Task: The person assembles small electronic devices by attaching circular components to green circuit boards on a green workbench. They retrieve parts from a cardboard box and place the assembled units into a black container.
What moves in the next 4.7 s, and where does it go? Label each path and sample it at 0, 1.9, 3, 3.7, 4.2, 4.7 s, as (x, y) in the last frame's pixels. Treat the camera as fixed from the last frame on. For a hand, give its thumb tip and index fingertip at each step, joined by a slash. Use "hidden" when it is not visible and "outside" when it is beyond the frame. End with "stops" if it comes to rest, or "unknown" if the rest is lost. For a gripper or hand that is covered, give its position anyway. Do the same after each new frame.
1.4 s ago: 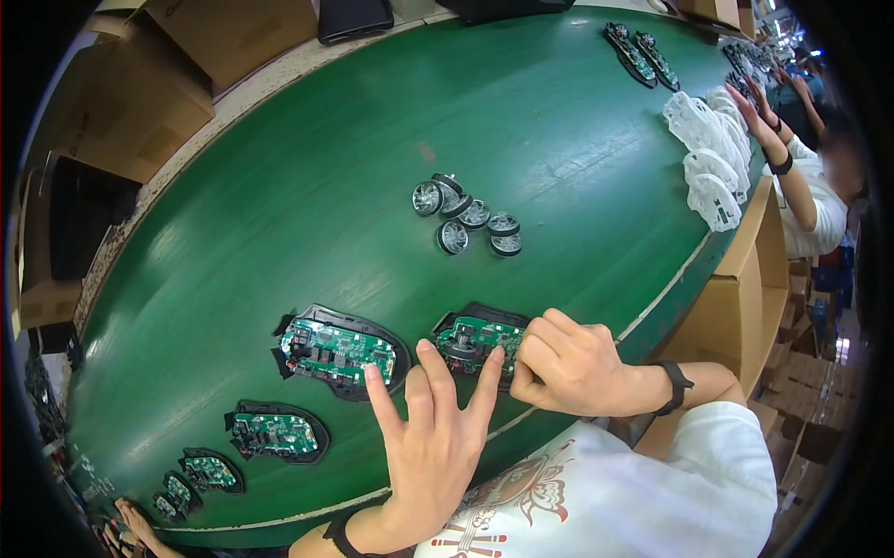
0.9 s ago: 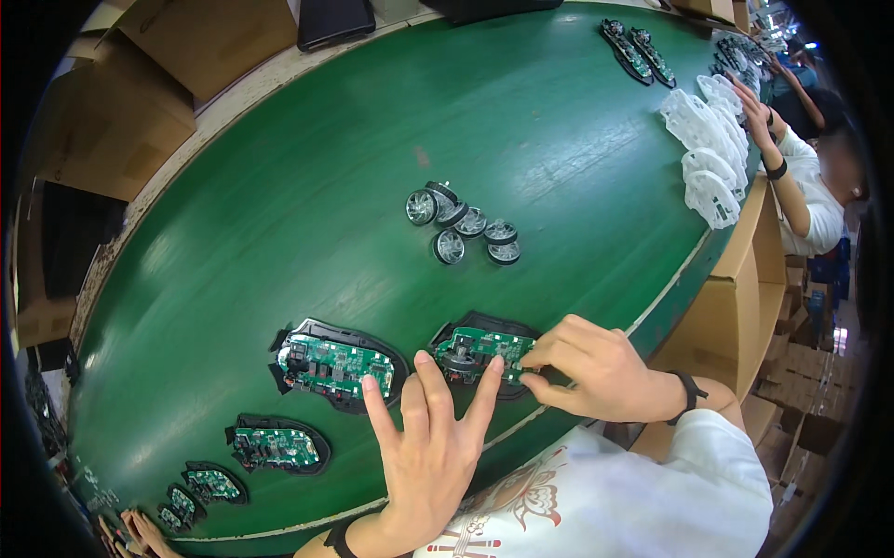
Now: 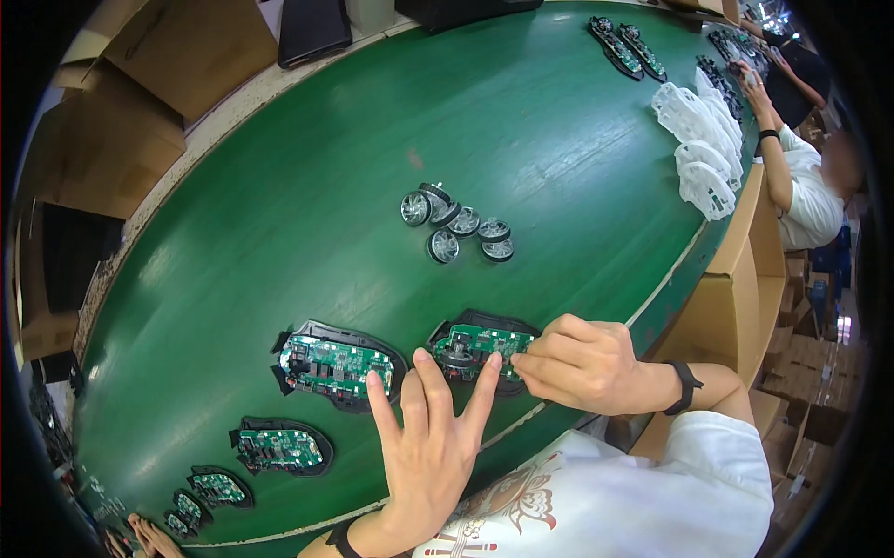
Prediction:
black mouse base with green circuit board: (482, 350) (548, 63) stops
black mouse base with green circuit board: (339, 365) (403, 371) (420, 387) (425, 371) (426, 368) (427, 360)
black-rimmed scroll wheel: (493, 232) (509, 214) (392, 375) (399, 371) (401, 364) (403, 363)
left hand: (454, 410)/(493, 355) (414, 425)/(411, 371) (415, 423)/(430, 378) (428, 418)/(435, 381) (430, 408)/(438, 367) (428, 414)/(442, 367)
right hand: (528, 368)/(524, 356) (509, 247)/(507, 210) (429, 381)/(394, 363) (454, 377)/(408, 361) (473, 358)/(443, 338) (473, 385)/(472, 373)

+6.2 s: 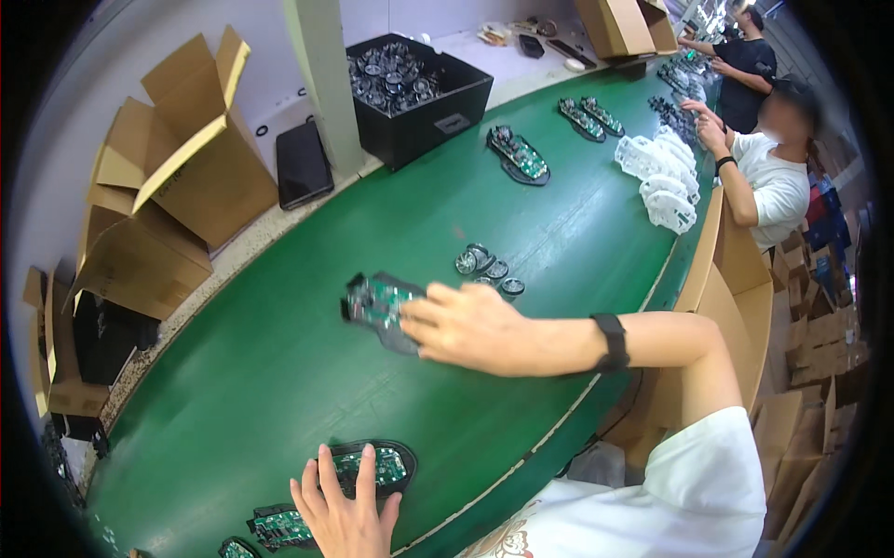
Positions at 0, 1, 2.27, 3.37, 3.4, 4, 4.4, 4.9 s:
black mouse base with green circuit board: (388, 311) (400, 258) stops
black mouse base with green circuit board: (366, 467) (401, 463) (410, 465) (401, 461) (394, 459) (385, 456) (382, 457) (294, 392)
black mouse base with green circuit board: (284, 526) (284, 526) (284, 526) (284, 526) (284, 526) (284, 526) (284, 526) (290, 508)
black-rimmed scroll wheel: (365, 296) (370, 248) stops
black-rimmed scroll wheel: (465, 262) (400, 395) (383, 457) (377, 462) (375, 459) (359, 461) (355, 464) (270, 376)
left hand: (394, 498)/(370, 451) (409, 500)/(407, 465) (418, 493)/(424, 456) (411, 488)/(416, 454) (404, 488)/(411, 453) (376, 497)/(404, 461) (376, 510)/(377, 465) (348, 529)/(311, 490)
right hand: (434, 349)/(420, 326) (401, 416)/(393, 390) (423, 455)/(381, 445) (442, 452)/(400, 438) (443, 451)/(404, 436) (439, 465)/(432, 455) (467, 462)/(435, 454) (362, 409)/(352, 396)

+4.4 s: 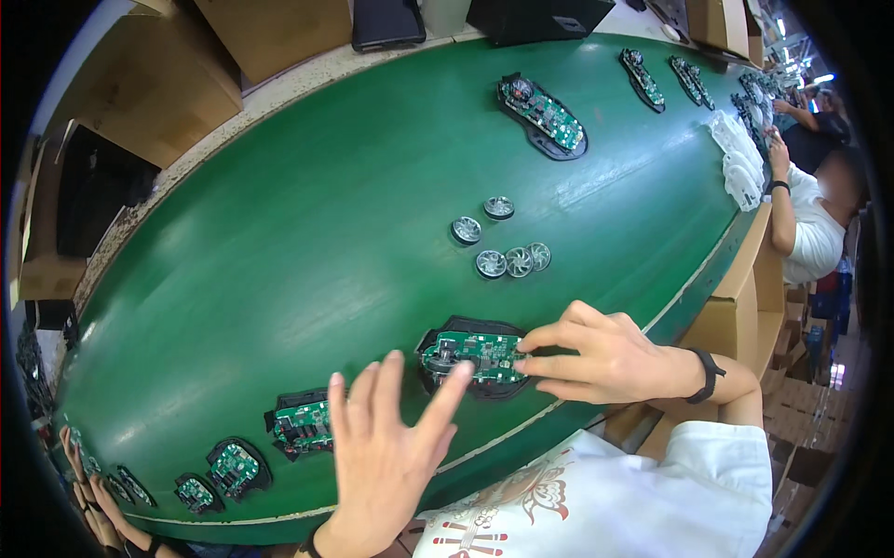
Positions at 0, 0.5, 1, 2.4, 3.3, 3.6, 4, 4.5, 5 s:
black mouse base with green circuit board: (474, 357) (363, 249) (391, 170) stops
black mouse base with green circuit board: (306, 423) (327, 411) (380, 372) (408, 369) (410, 357) (412, 360) (390, 376) (384, 376) (320, 310)
black-rimmed scroll wheel: (443, 363) (337, 219) (371, 136) stops
black-rimmed scroll wheel: (465, 230) (465, 230) (473, 214) (375, 345) (389, 340) (384, 341) (356, 374) (355, 380) (278, 295)
left hand: (425, 429)/(454, 368) (373, 451)/(341, 397) (402, 426)/(415, 386) (413, 414)/(420, 365) (415, 410)/(418, 363) (409, 411)/(419, 363) (361, 427)/(399, 379) (368, 426)/(401, 381) (317, 341)/(318, 302)
right hand: (550, 376)/(525, 361) (435, 291)/(428, 272) (474, 229)/(466, 200) (424, 350)/(385, 333) (448, 373)/(404, 341) (435, 354)/(389, 316) (457, 384)/(444, 369) (441, 397)/(429, 381) (556, 207)/(562, 166)

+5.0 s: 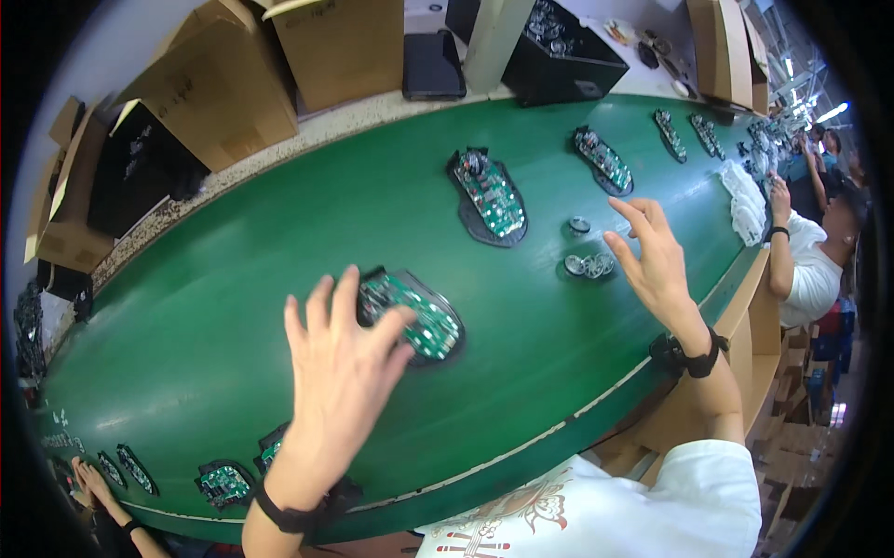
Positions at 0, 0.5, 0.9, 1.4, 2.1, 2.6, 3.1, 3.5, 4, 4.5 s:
black mouse base with green circuit board: (412, 317) (357, 235) stops
black mouse base with green circuit board: (278, 448) (278, 448) (308, 444) (394, 416) (396, 414) (389, 405) (387, 406) (387, 411) (382, 412) (294, 336)
black-rimmed scroll wheel: (376, 297) (338, 203) stops
black-rimmed scroll wheel: (578, 225) (550, 266) (440, 342) (401, 391) (364, 396) (368, 399) (362, 402) (356, 414) (354, 415) (261, 316)
black-rimmed scroll wheel: (574, 265) (517, 305) (462, 342) (458, 338) stops
left hand: (392, 351)/(404, 311) (310, 430)/(294, 359) (312, 478)/(300, 422) (374, 439)/(407, 398) (386, 448)/(406, 406) (381, 442)/(396, 413) (385, 439)/(399, 412) (365, 457)/(395, 419) (362, 454)/(395, 418) (295, 361)/(291, 327)
right hand: (605, 241)/(610, 208) (544, 281)/(541, 251) (457, 357)/(431, 325) (429, 396)/(395, 365) (419, 405)/(371, 377) (422, 411)/(381, 382) (429, 414)/(384, 384) (455, 422)/(440, 413) (437, 430)/(426, 417) (493, 355)/(496, 283)

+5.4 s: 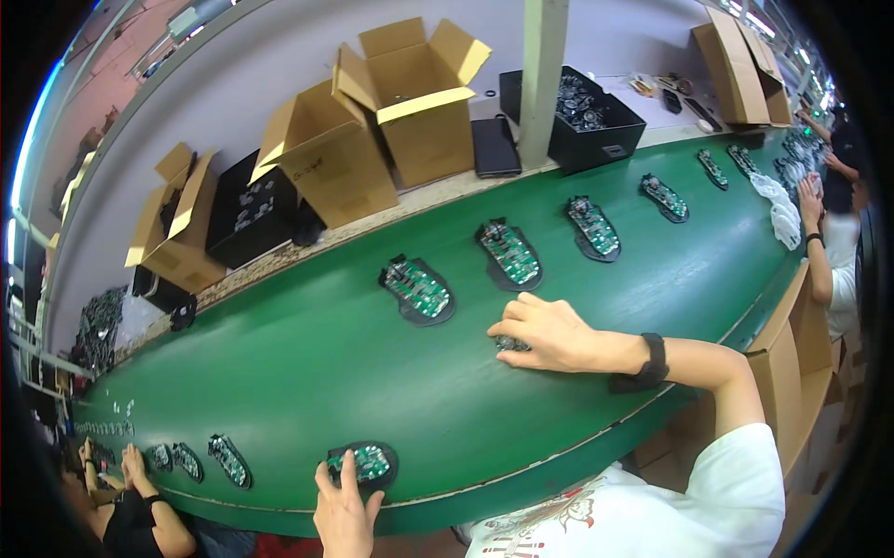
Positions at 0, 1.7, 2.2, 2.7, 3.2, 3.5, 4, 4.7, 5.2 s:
black mouse base with green circuit board: (360, 465) (498, 409) (493, 406) (491, 406) stops
black-rimmed scroll wheel: (503, 342) (471, 385) (474, 386) (473, 387) (456, 407) stops
black-rimmed scroll wheel: (517, 345) (529, 329) stops
left hand: (378, 498)/(350, 460) (485, 449)/(498, 406) (483, 448)/(494, 406) (484, 449)/(495, 407) (456, 452)/(488, 414) stops
right hand: (503, 361)/(496, 336) (505, 397)/(477, 375) (504, 404)/(478, 376) (514, 410)/(478, 376) (533, 417)/(522, 403) (518, 430)/(513, 416) (518, 427)/(514, 418) (532, 428)/(518, 413) (533, 429)/(512, 417)

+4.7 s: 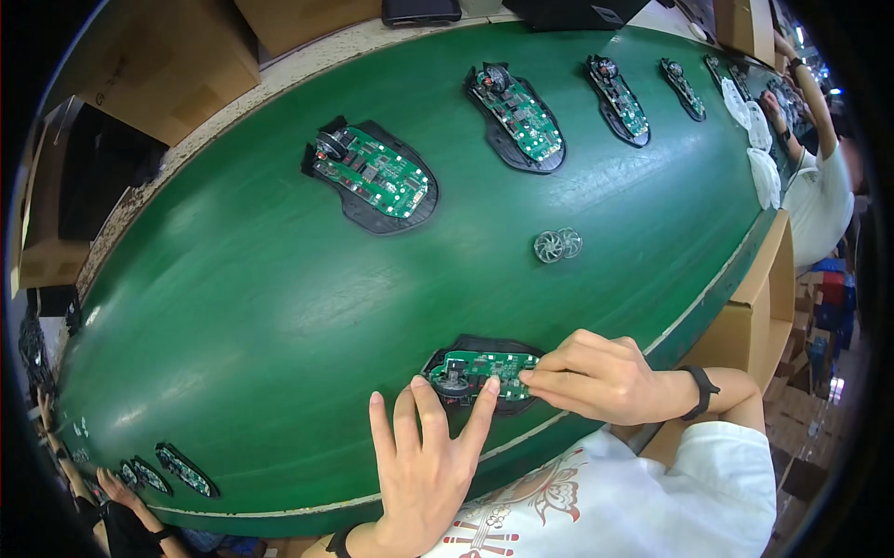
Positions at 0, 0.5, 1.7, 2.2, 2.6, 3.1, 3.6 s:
black mouse base with green circuit board: (482, 374) (482, 374) (452, 422) (403, 370) (214, 253) (220, 245) (220, 245)
black mouse base with green circuit board: (187, 470) (187, 470) (187, 470) (187, 470) (187, 470) (191, 459) (303, 403)
black-rimmed scroll wheel: (453, 384) (450, 388) (429, 399) (381, 342) (194, 226) (201, 215) (201, 215)
black-rimmed scroll wheel: (548, 246) (548, 246) (548, 246) (548, 246) (523, 264) (495, 278) (467, 354)
left hand: (451, 425)/(490, 379) (449, 422)/(489, 376) (443, 448)/(425, 393) (424, 408)/(435, 368) (241, 304)/(221, 253) (225, 486)/(175, 446) (313, 434)/(292, 386)
right hand: (543, 386)/(529, 373) (545, 386)/(520, 378) (482, 402)/(434, 375) (563, 267)/(561, 203) (530, 270)/(511, 238) (504, 273)/(478, 250) (471, 358)/(460, 310)

